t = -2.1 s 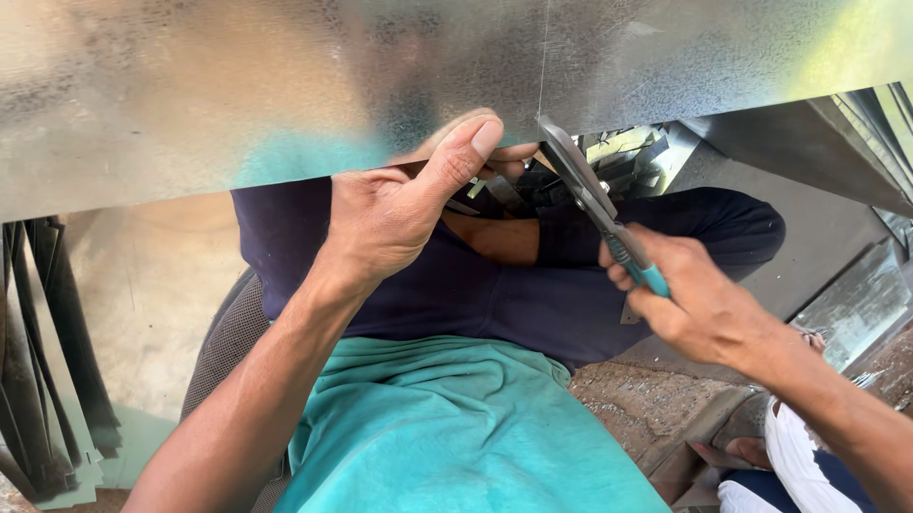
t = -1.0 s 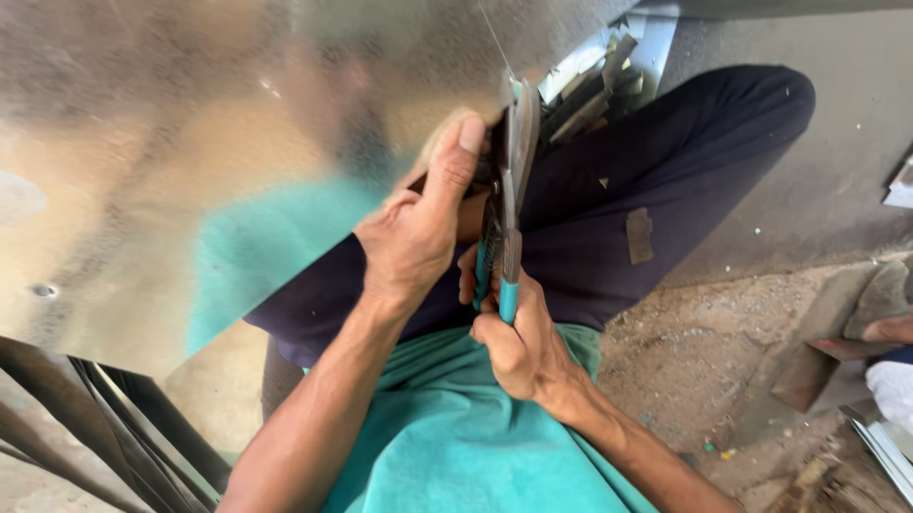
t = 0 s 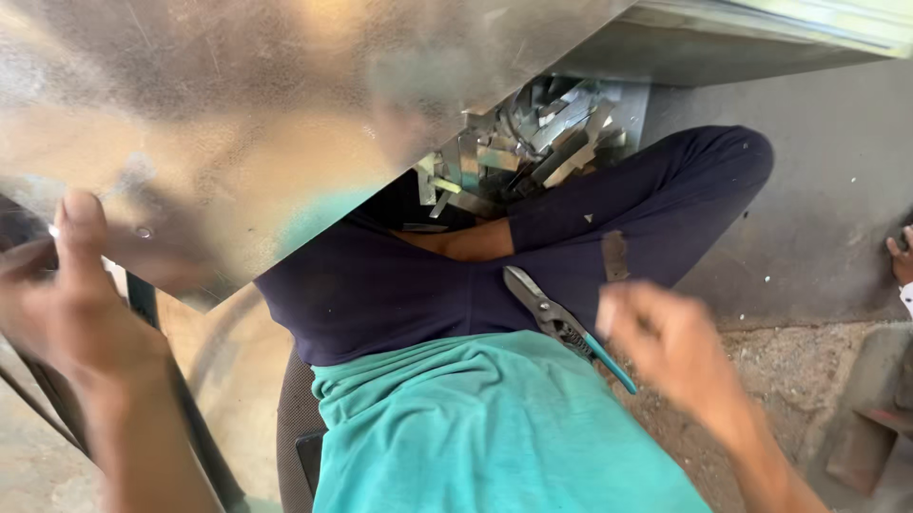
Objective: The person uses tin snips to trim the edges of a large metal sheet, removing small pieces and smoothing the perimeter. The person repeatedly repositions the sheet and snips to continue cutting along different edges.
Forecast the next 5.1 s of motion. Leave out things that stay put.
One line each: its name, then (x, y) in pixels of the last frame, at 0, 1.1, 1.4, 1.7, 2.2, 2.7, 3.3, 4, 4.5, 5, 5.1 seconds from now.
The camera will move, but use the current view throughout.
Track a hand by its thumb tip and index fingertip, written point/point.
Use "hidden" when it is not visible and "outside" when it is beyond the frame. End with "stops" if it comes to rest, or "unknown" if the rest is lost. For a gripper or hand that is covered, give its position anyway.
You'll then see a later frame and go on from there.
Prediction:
large metal sheet: (257, 114) (350, 95) (364, 108) (377, 121) (376, 107) (365, 116) (493, 104) (506, 63) (506, 63) (506, 63) (526, 77)
teal-handled tin snips: (559, 322) (559, 322) (559, 322) (559, 322) (559, 322) (559, 322) (547, 321) (657, 389) (670, 395) (697, 392) (726, 386)
small notched metal marking gauge: (615, 256) (608, 244) (595, 126) hidden hidden hidden (632, 267) stops
left hand: (135, 204)/(119, 198) (451, 199)/(463, 205) (486, 172)/(496, 167) (499, 170)/(503, 174) (493, 187)/(507, 202) (477, 200)/(492, 207) (462, 157)/(456, 158) (616, 372)/(604, 392) (658, 370)/(638, 395) (571, 175)/(575, 201) (585, 169)/(590, 189)
right hand: (608, 324)/(610, 308) (590, 245)/(604, 224) (611, 148)/(613, 137) (589, 197)/(586, 186) (664, 159)/(652, 133) (569, 210)/(558, 198) (586, 389)/(598, 361) (700, 394)/(666, 373) (678, 361)/(657, 350) (635, 388)/(635, 373) (631, 371)/(616, 364)

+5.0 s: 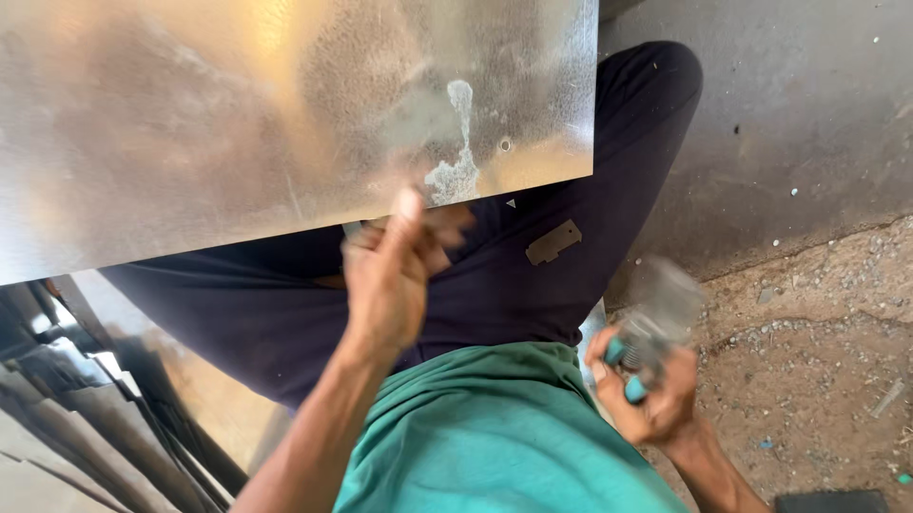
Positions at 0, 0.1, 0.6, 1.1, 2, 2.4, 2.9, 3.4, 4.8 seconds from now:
large metal sheet: (292, 114) (316, 109) (357, 101) (356, 100) (159, 253) (85, 324) (68, 345) (41, 322) (29, 365)
teal-handled tin snips: (649, 335) (679, 318) (535, 248) (534, 227) (439, 291) (399, 306) (386, 301) (338, 322) (410, 235)
left hand: (425, 174)/(453, 192) (440, 162)/(467, 173) (475, 159)/(493, 160) (473, 163)/(486, 155) (238, 335)/(238, 317) (243, 363)/(253, 350) (252, 371)/(269, 367) (279, 377)/(294, 370) (216, 389)/(225, 375)
right hand: (593, 348)/(591, 333) (589, 331)/(573, 329) (532, 342)/(502, 298) (532, 316)/(509, 290) (505, 355)/(464, 317) (457, 365)/(414, 326) (437, 357)/(422, 346) (377, 363)/(363, 342) (473, 262)/(434, 240)

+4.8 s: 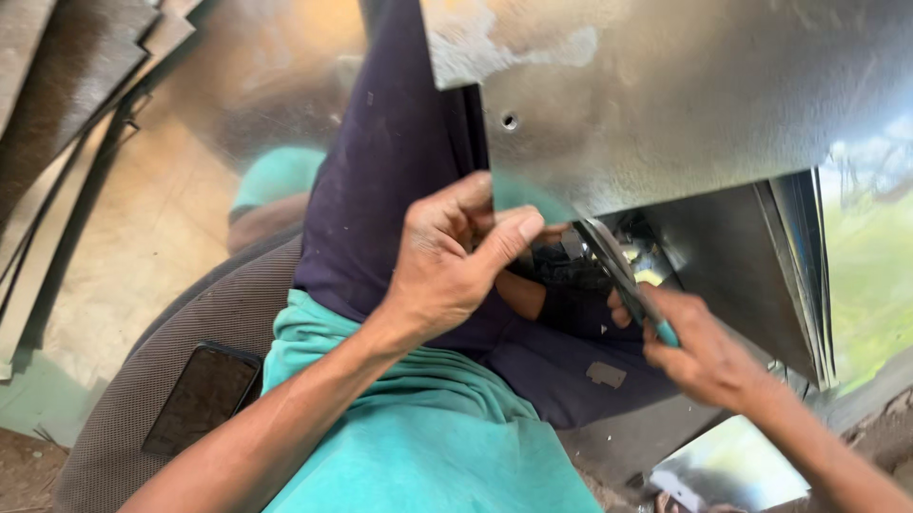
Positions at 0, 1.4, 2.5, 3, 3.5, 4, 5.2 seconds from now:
large metal sheet: (656, 93) outside (715, 134) (686, 121) (626, 84) (645, 104) (791, 118)
teal-handled tin snips: (622, 278) (519, 355) (543, 299) (564, 285) (541, 265) (568, 259) (530, 368)
left hand: (525, 220)/(527, 216) (326, 117)/(317, 117) (697, 258)/(683, 261) (669, 252)/(665, 251) (587, 196)/(586, 181) (610, 190)/(597, 184) (653, 216)/(676, 205)
right hand: (651, 344)/(621, 296) (525, 410)/(506, 367) (562, 346)/(561, 307) (575, 317)/(569, 298) (589, 329)/(579, 305) (608, 318)/(602, 312) (546, 322)/(545, 307)

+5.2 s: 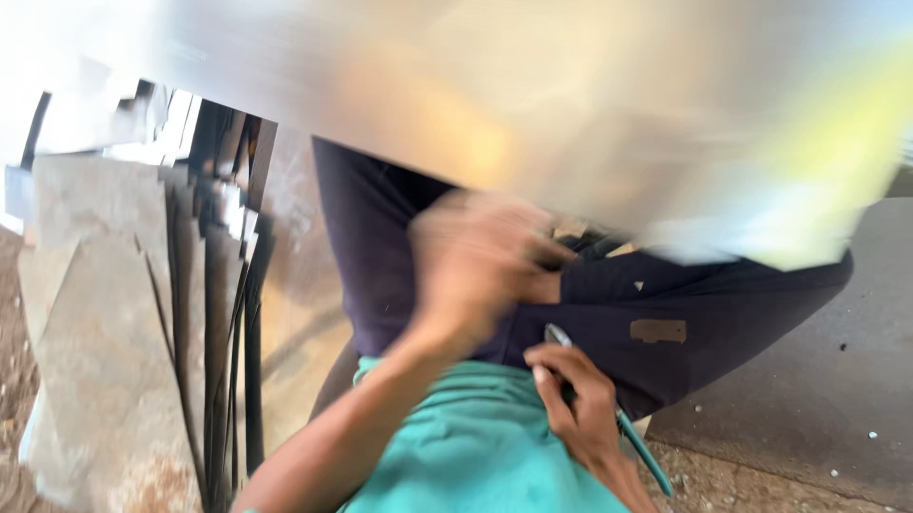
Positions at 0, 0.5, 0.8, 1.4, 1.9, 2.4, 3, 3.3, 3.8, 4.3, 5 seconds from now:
large metal sheet: (542, 100) (688, 43) (732, 79) (537, 168) (524, 134) (521, 157) (520, 170) (520, 170) (520, 170) (520, 170) (484, 226)
teal-handled tin snips: (599, 399) (592, 421) (588, 437) (588, 437) (588, 437) (588, 437) (588, 437) (588, 437) (588, 437) (588, 437) (625, 390)
small notched metal marking gauge: (658, 331) (658, 331) (658, 331) (658, 331) (752, 341) (849, 352) (891, 410) (833, 351) (746, 321) (703, 338) (660, 355)
left hand: (498, 244)/(518, 220) outside outside/(573, 0) (476, 257)/(486, 270) (667, 347)/(737, 301) (682, 284)/(805, 273) (707, 275)/(814, 272) (708, 275)/(810, 274) (718, 290)/(830, 277) (744, 337)/(716, 314) (460, 354)/(460, 329)
right hand: (538, 359)/(532, 346) (502, 196)/(492, 202) (744, 369)/(722, 370) (882, 407)/(880, 403) (676, 396)/(681, 390) (820, 368)/(833, 366) (868, 409)/(867, 386) (812, 359)/(822, 353) (776, 342)/(787, 339) (659, 436)/(674, 404) (655, 466)/(617, 413)

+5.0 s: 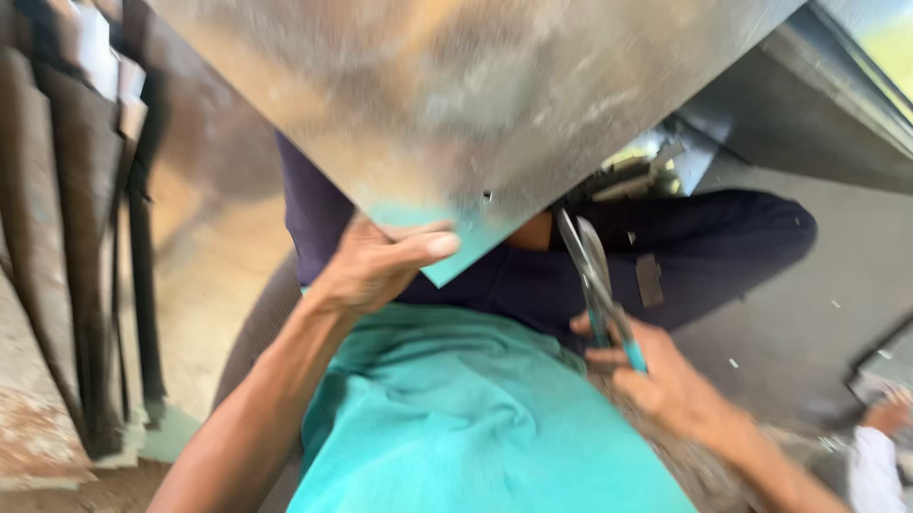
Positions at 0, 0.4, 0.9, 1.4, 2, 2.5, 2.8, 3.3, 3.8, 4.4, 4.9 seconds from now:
large metal sheet: (464, 100) (485, 112) (444, 68) (505, 65) (498, 82) (521, 70) (512, 60) (566, 5) outside (640, 38) (650, 71)
teal-handled tin snips: (599, 296) (580, 268) (621, 253) (577, 272) (574, 256) (584, 257) (611, 244) (622, 309) (614, 302) (641, 252) (645, 249)
narrow metal offcut strip: hidden hidden hidden hidden hidden hidden hidden (767, 130) (757, 184) hidden hidden
left hand: (434, 234)/(435, 205) (455, 263)/(463, 285) (498, 183)/(508, 185) (640, 170)/(648, 164) (596, 190)/(594, 183) (608, 200)/(614, 198) (586, 234)/(593, 226) (730, 176)/(732, 146) (714, 162)/(697, 122) (722, 192)/(711, 188) (736, 199)/(731, 183)
right hand: (620, 370)/(585, 319) (610, 346)/(580, 311) (615, 337)/(575, 289) (553, 331)/(548, 273) (554, 289)/(546, 272) (565, 280)/(573, 266) (583, 266)/(578, 269) (581, 355)/(574, 350) (581, 346)/(571, 338) (607, 299)/(605, 254) (611, 292)/(604, 269)

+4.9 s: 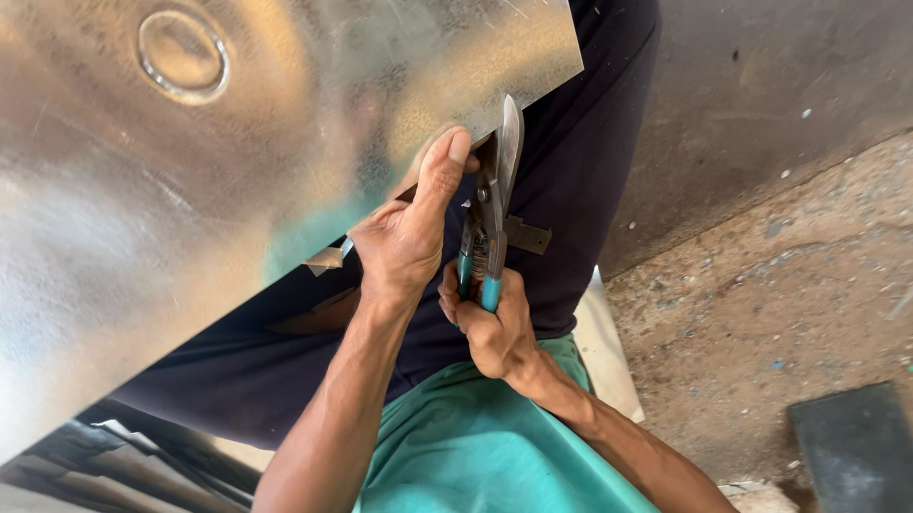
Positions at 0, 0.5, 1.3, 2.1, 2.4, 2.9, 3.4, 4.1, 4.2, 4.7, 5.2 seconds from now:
large metal sheet: (235, 157) (121, 346) (100, 370) (112, 340) (97, 273) (144, 253) (161, 249) (156, 274) (142, 286) (131, 292) (129, 292)
teal-handled tin snips: (491, 211) (524, 323) (368, 326) (432, 305) (414, 273) (414, 260) (439, 292) (445, 222) (405, 239) (369, 261) (472, 297)
left hand: (455, 154)/(449, 129) (190, 397)/(193, 385) (214, 447)/(174, 405) (193, 415)/(184, 397) (238, 278)/(249, 253) (289, 240)/(305, 215) (81, 341)/(80, 316) (231, 294)/(243, 268) (238, 282)/(250, 260) (298, 234)/(305, 208) (289, 209)/(320, 197)
right hand: (463, 314)/(441, 296) (561, 370)/(524, 331) (424, 376)/(424, 357) (475, 352)/(460, 333) (434, 372)/(407, 333) (423, 344)/(409, 333) (465, 347)/(442, 323) (508, 268)/(513, 265) (458, 305)/(454, 290) (374, 354)/(380, 350) (495, 345)/(489, 334)

